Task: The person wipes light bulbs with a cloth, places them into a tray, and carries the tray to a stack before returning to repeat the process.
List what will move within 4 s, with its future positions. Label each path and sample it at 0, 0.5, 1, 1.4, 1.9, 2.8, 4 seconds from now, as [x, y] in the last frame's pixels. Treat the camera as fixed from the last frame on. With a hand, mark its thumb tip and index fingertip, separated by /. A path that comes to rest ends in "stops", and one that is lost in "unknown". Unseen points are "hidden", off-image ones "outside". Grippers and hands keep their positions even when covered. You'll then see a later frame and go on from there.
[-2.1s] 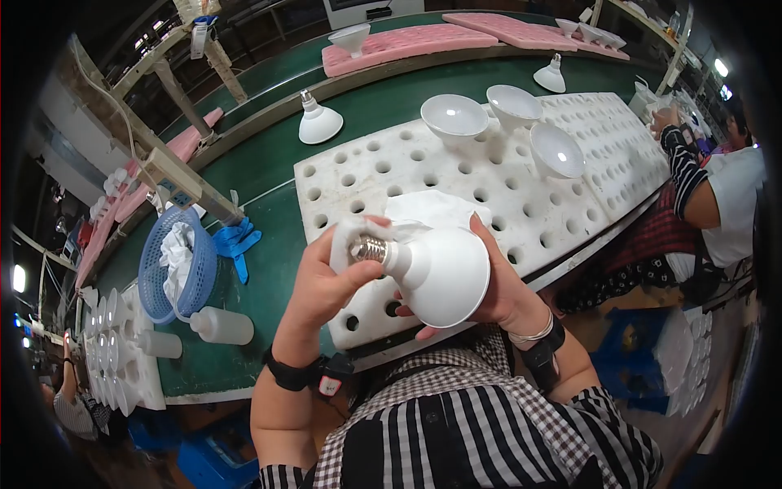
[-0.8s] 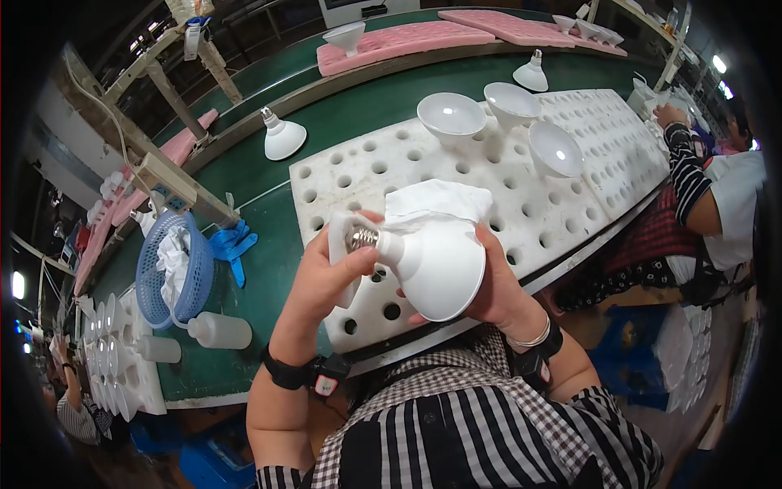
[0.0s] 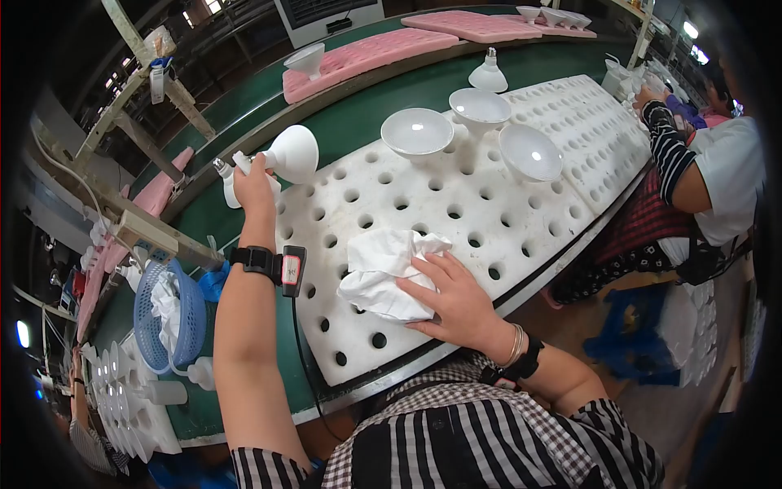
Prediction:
white light bulb: [288, 155] [275, 169] stops
white light bulb: [418, 136] [418, 136] [418, 136] [418, 134] [421, 165] [387, 286] [401, 294]
small white sponge: [243, 164] [251, 158] [382, 283] [379, 287] [381, 296] [386, 319] [356, 283]
white cloth: [389, 271] [387, 264] [395, 281] [395, 282] [389, 283] [410, 254] [410, 254]
left hand: [259, 152]/[258, 157] [265, 154]/[250, 155] [389, 306]/[384, 267] [385, 306]/[378, 268] [384, 309]/[372, 268] [390, 335]/[376, 290] [364, 301]/[349, 267]
right hand: [412, 324]/[403, 280] [415, 320]/[403, 278] [418, 295]/[405, 251] [412, 162]/[426, 139] [407, 202]/[405, 190] [383, 298]/[373, 277] [392, 300]/[384, 272]

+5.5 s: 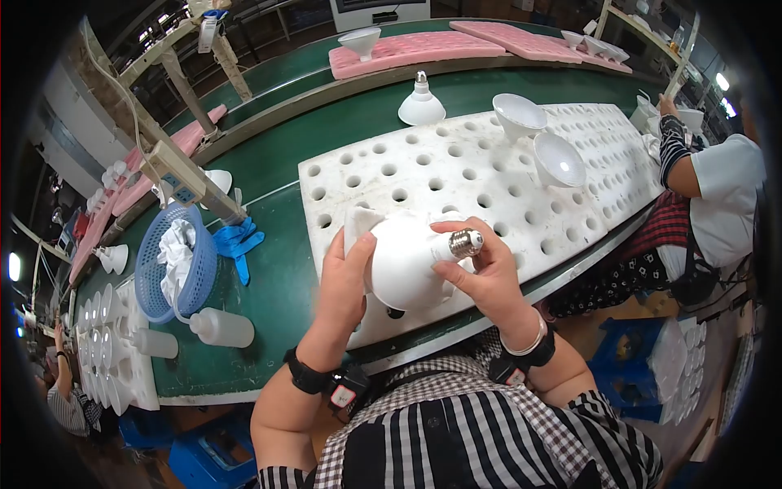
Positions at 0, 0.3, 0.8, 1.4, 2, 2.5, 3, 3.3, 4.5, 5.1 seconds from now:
white light bulb: [411, 259] [423, 260] [409, 266] [410, 247] [465, 235] [450, 263] [445, 248] [452, 262] [430, 250] [458, 270]
small white sponge: [359, 226] [360, 226] [379, 213] [319, 221] [394, 225] [362, 246] [361, 207] [381, 205] [347, 221] [401, 223]
left hand: [369, 234]/[375, 216] [359, 228]/[365, 210] [383, 223]/[378, 196] [356, 227]/[349, 210] [414, 253]/[416, 214] [394, 256]/[388, 233] [370, 219]/[365, 188] [404, 231]/[402, 190] [364, 206]/[375, 208] [420, 247]/[420, 196]
right hand: [435, 271]/[435, 227] [435, 255]/[436, 223] [403, 272]/[405, 237] [431, 269]/[437, 197] [486, 238]/[450, 206] [482, 236]/[434, 232] [509, 227]/[453, 206] [502, 209]/[430, 220] [460, 284]/[482, 197] [494, 219]/[436, 220]

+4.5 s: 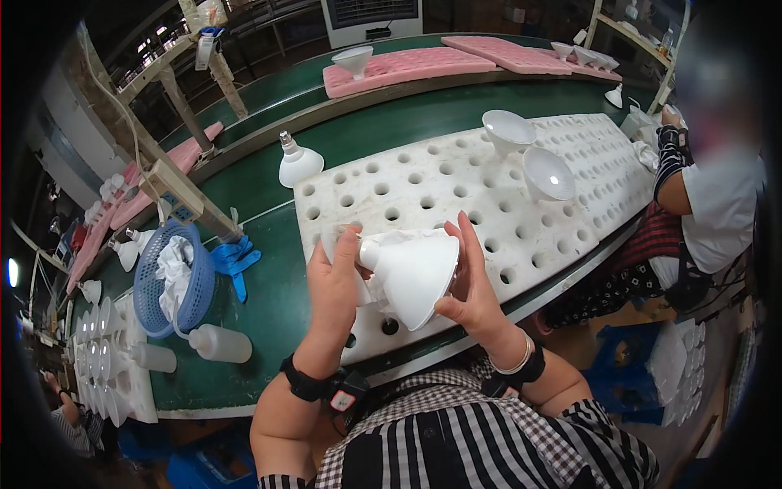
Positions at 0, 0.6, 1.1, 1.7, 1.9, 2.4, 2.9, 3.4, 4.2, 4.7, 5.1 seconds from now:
white light bulb: [411, 271] [438, 290] [429, 289] [428, 272] [393, 222] [342, 113] [342, 113] [342, 113] [288, 127] [277, 131] [313, 134]
small white sponge: [332, 244] [379, 247] [351, 235] [352, 257] [335, 253] [364, 228] [410, 279] [413, 279] hidden hidden hidden
white cloth: [393, 242] [393, 242] [393, 242] [393, 242] [393, 242] [393, 242] [412, 257] [419, 263] [414, 258] stops
left hand: [347, 230]/[359, 231] [399, 269]/[397, 222] [381, 254]/[368, 210] [373, 242]/[384, 237] [329, 207]/[341, 206] [374, 226]/[369, 209] [411, 298]/[420, 262] [410, 300]/[419, 261] [407, 304]/[406, 263] [406, 298]/[407, 258] [401, 305]/[407, 256]
right hand: [437, 305]/[463, 218] [471, 241]/[417, 242] [470, 244]/[413, 255] [472, 233]/[435, 237] [461, 235]/[431, 239] [438, 260]/[422, 253] [447, 249]/[434, 250] [444, 155]/[449, 146] [319, 132]/[312, 101] [296, 132]/[291, 111] [339, 145]/[336, 124]

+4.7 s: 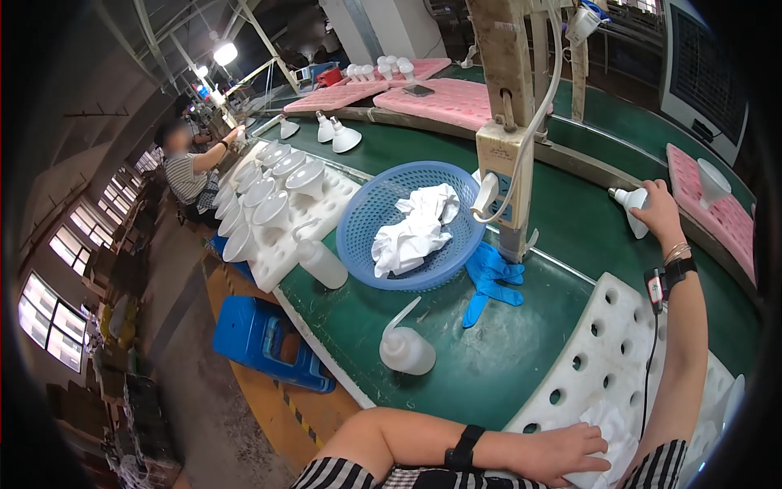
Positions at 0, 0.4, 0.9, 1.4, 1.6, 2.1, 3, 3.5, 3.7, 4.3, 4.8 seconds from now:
white light bulb: [635, 208] [654, 243] [625, 254] stops
small white sponge: hidden hidden [586, 471] [581, 469] [581, 473] hidden hidden hidden hidden outside [636, 480]
left hand: outside/[606, 469] [559, 483]/[607, 464] [567, 482]/[611, 464] [569, 478]/[609, 461] [568, 485]/[611, 460] [575, 477]/[604, 448] unknown
right hand: [636, 213]/[644, 183] [656, 266]/[665, 237] [635, 259]/[649, 239] outside/[621, 486] unknown

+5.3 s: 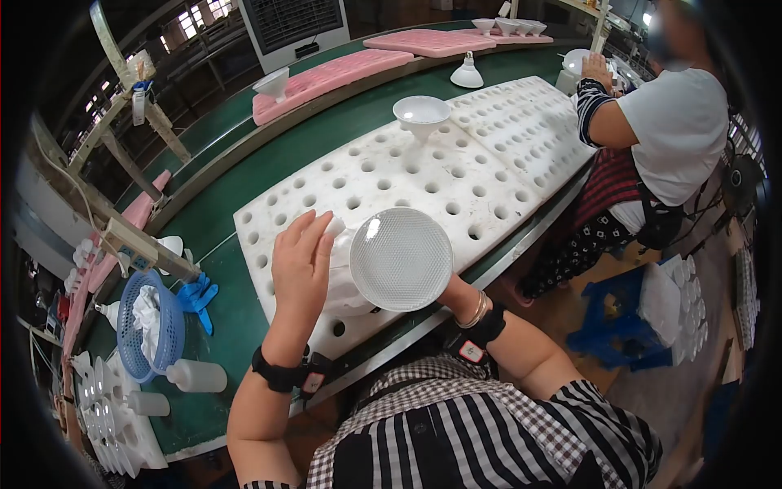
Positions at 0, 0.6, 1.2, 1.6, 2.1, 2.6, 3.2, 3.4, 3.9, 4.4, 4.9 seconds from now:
white light bulb: [401, 259] [388, 243] [396, 291] [372, 215] [505, 56] [466, 90] [388, 85] [390, 61] [414, 58] [428, 73] [427, 70]
small white sponge: [334, 229] [316, 242] [361, 283] [346, 250] [421, 130] [383, 73] [308, 113] [306, 104] [317, 42] [416, 92] [398, 112]
left hand: [335, 243]/[330, 215] [315, 253]/[312, 229] [377, 307]/[366, 262] [354, 257]/[343, 240] [438, 125]/[431, 128] [380, 84]/[377, 55] [337, 105]/[337, 111] [334, 96]/[335, 99] [326, 55]/[323, 22] [401, 89]/[427, 91] [401, 128]/[393, 100]
right hand: [387, 267]/[385, 228] [397, 265]/[398, 229] [388, 299]/[392, 271] [404, 232]/[386, 195] [525, 83]/[460, 94] [496, 96]/[462, 115] [447, 87]/[388, 131] [453, 79]/[407, 119] [446, 134]/[433, 81] [476, 126]/[407, 127] [473, 83]/[418, 104]

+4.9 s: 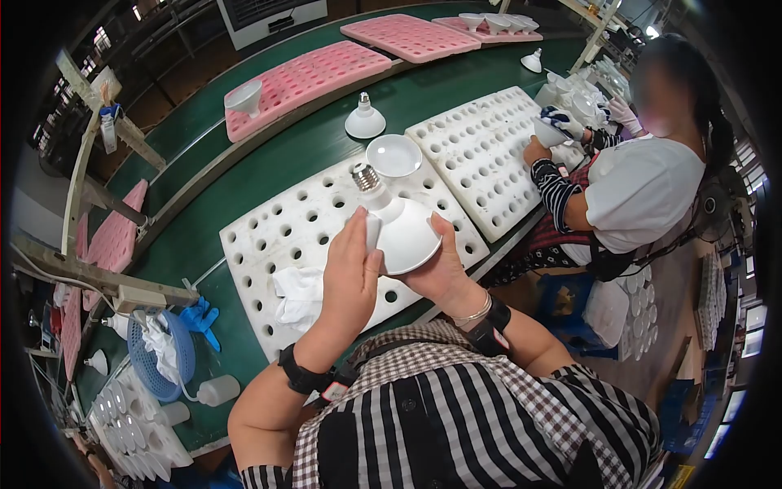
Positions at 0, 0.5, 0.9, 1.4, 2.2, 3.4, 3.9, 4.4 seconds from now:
white light bulb: [400, 229] [408, 235] [386, 251] [402, 258] [391, 257] [394, 265] [385, 296] [379, 287]
small white sponge: [373, 232] [330, 221] [325, 216] [362, 199] [327, 210] [323, 294] [310, 276] [278, 296]
white cloth: [299, 296] [299, 296] [299, 296] [299, 296] [299, 296] [298, 285] [339, 289] [325, 324]
left hand: [375, 252]/[369, 216] [333, 234]/[327, 208] [356, 215]/[358, 211] [366, 232]/[372, 202] [353, 208]/[353, 207] [323, 312]/[325, 283] [335, 285]/[318, 256] [289, 300]/[275, 279]
right hand: [439, 211]/[390, 207] [450, 204]/[386, 212] [440, 210]/[381, 222] [438, 218]/[383, 222] [439, 228]/[400, 213] [427, 226]/[368, 244] [391, 268]/[373, 262] [395, 261]/[374, 253]

